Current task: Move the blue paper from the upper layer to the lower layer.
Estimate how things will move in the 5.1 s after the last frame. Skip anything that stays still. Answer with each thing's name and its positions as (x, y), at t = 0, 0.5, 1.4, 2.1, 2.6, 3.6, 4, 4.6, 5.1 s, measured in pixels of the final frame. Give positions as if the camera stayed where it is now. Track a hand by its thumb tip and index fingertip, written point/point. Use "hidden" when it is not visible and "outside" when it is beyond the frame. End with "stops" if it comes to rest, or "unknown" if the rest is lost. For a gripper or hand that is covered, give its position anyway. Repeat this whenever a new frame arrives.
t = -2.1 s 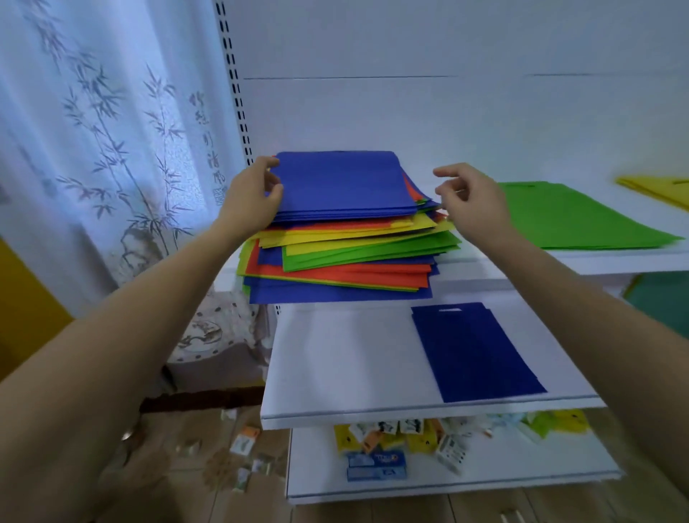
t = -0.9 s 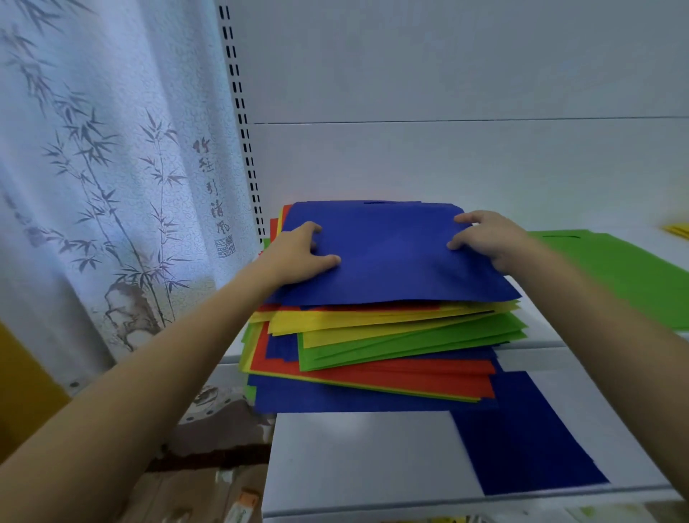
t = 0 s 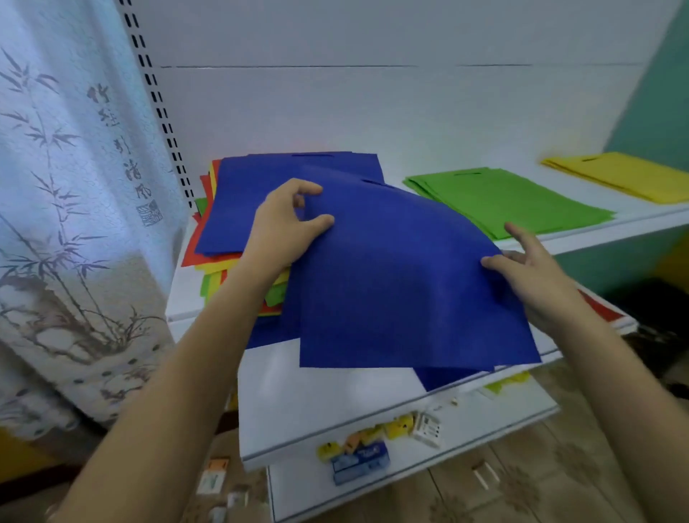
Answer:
bunch of blue paper bags: (404, 280) (461, 409) (490, 368) (451, 333) (447, 342) stops
bunch of blue paper bags: (258, 189) (258, 189) (258, 189) (258, 189) (258, 189) (307, 196) (321, 203) (350, 224) (381, 238)
left hand: (330, 211)/(320, 184) (401, 392)/(394, 340) (443, 365)/(432, 338) (412, 349)/(404, 332) (531, 323)/(532, 296) (271, 211)/(248, 192) (268, 207)/(248, 190) (280, 193)/(249, 169) (319, 206)/(306, 168)
right hand: (480, 255)/(499, 221) (532, 439)/(542, 393) (553, 383)/(540, 371) (506, 359)/(492, 343) (572, 333)/(538, 314) (384, 215)/(393, 197) (397, 221)/(406, 194) (436, 236)/(442, 210) (489, 277)/(491, 237)

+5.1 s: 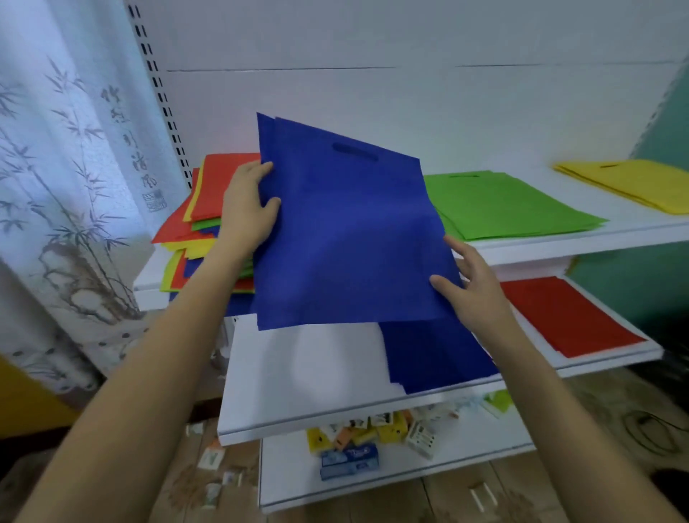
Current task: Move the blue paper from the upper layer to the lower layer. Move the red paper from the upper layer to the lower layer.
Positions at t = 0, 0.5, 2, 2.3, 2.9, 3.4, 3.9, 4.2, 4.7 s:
bunch of blue paper bags: (347, 232) (522, 396) (435, 341) stops
bunch of red paper bags: (223, 181) (223, 181) (223, 181) (223, 181) (223, 181) (290, 186) (299, 193) (312, 196) (330, 200)
left hand: (274, 196)/(265, 160) (457, 378)/(448, 341) (424, 351)/(413, 336) (436, 368)/(423, 348) (270, 222)/(266, 198) (229, 182)/(215, 165) (246, 201)/(229, 191) (248, 197)/(231, 183) (238, 195)/(228, 178)
right hand: (432, 273)/(439, 233) (609, 469)/(609, 429) (522, 392)/(514, 370) (524, 401)/(508, 370) (401, 204)/(388, 172) (342, 166)/(353, 149) (349, 200)/(356, 178) (378, 201)/(388, 180) (393, 204)/(399, 184)

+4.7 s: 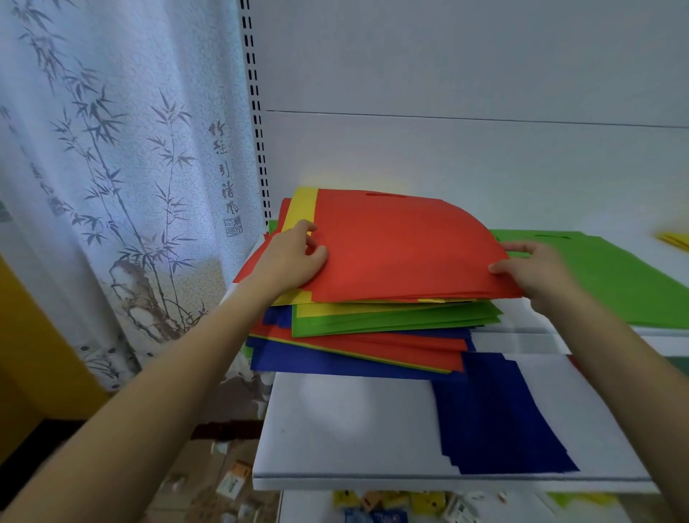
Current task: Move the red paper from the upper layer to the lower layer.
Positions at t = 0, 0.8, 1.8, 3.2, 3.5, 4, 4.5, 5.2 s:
bunch of red paper bags: (407, 248) (455, 322) outside (635, 409) (637, 398) stops
bunch of red paper bags: hidden (364, 221) (364, 221) (364, 221) (364, 221) (364, 221) (364, 221) (377, 247)
left hand: (325, 241)/(316, 220) (369, 230)/(351, 208) outside (643, 403)/(617, 390) (668, 438)/(640, 421) outside (485, 419)/(443, 384) (329, 234)/(315, 218)
right hand: (487, 268)/(494, 246) (557, 346)/(546, 314) outside outside outside outside (616, 388)/(571, 363) (445, 245)/(454, 236)

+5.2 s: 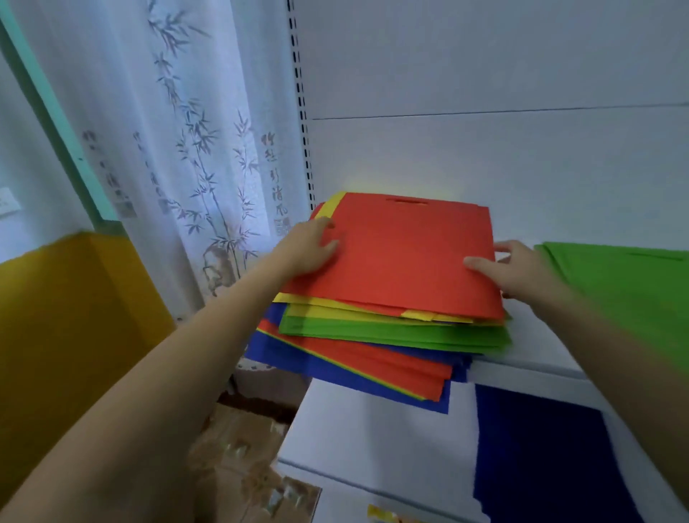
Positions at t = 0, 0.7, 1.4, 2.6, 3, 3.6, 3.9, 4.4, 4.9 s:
bunch of red paper bags: (401, 253) (424, 272) (441, 274) outside outside outside outside outside outside
left hand: (337, 238)/(331, 221) (347, 227)/(344, 217) (368, 222)/(356, 211) outside outside outside outside outside outside
right hand: (461, 256)/(483, 247) (505, 285)/(525, 255) (520, 291)/(536, 259) outside outside outside outside outside outside

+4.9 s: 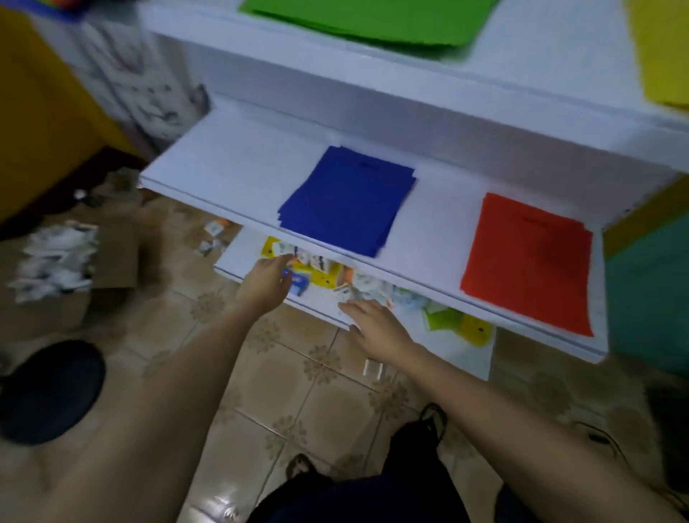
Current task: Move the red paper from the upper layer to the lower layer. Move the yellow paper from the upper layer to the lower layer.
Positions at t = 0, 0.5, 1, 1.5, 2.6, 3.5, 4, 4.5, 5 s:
bunch of yellow paper bags: outside outside outside outside outside outside (226, 41) (500, 258) outside
left hand: (288, 273)/(287, 253) outside outside outside outside outside outside (464, 101)/(515, 46) outside
right hand: (354, 323)/(340, 298) (61, 96)/(32, 72) outside outside outside outside (261, 115)/(306, 47) (599, 410)/(686, 367) outside

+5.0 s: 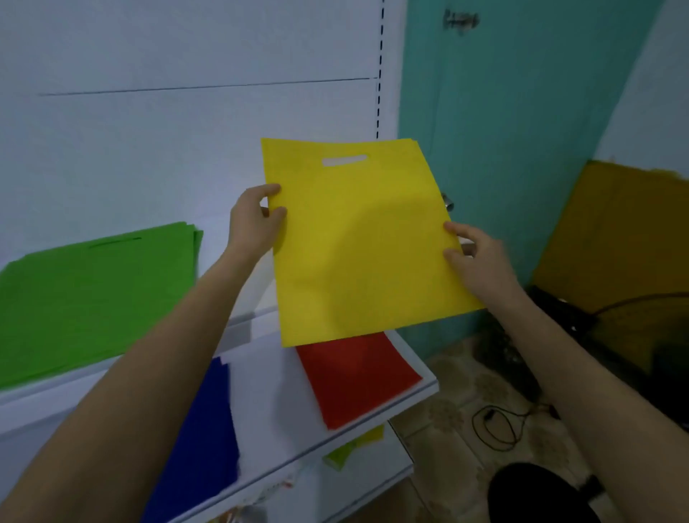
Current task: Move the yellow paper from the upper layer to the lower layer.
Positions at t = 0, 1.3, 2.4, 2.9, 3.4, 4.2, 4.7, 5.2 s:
bunch of yellow paper bags: (361, 237) (364, 207) stops
bunch of yellow paper bags: outside outside outside (7, 321) (68, 304) (92, 316) (102, 344) (274, 380)
left hand: (281, 205)/(274, 183) (158, 220)/(150, 201) outside outside outside outside outside outside
right hand: (445, 247)/(440, 220) (291, 254)/(273, 232) outside outside outside outside outside outside

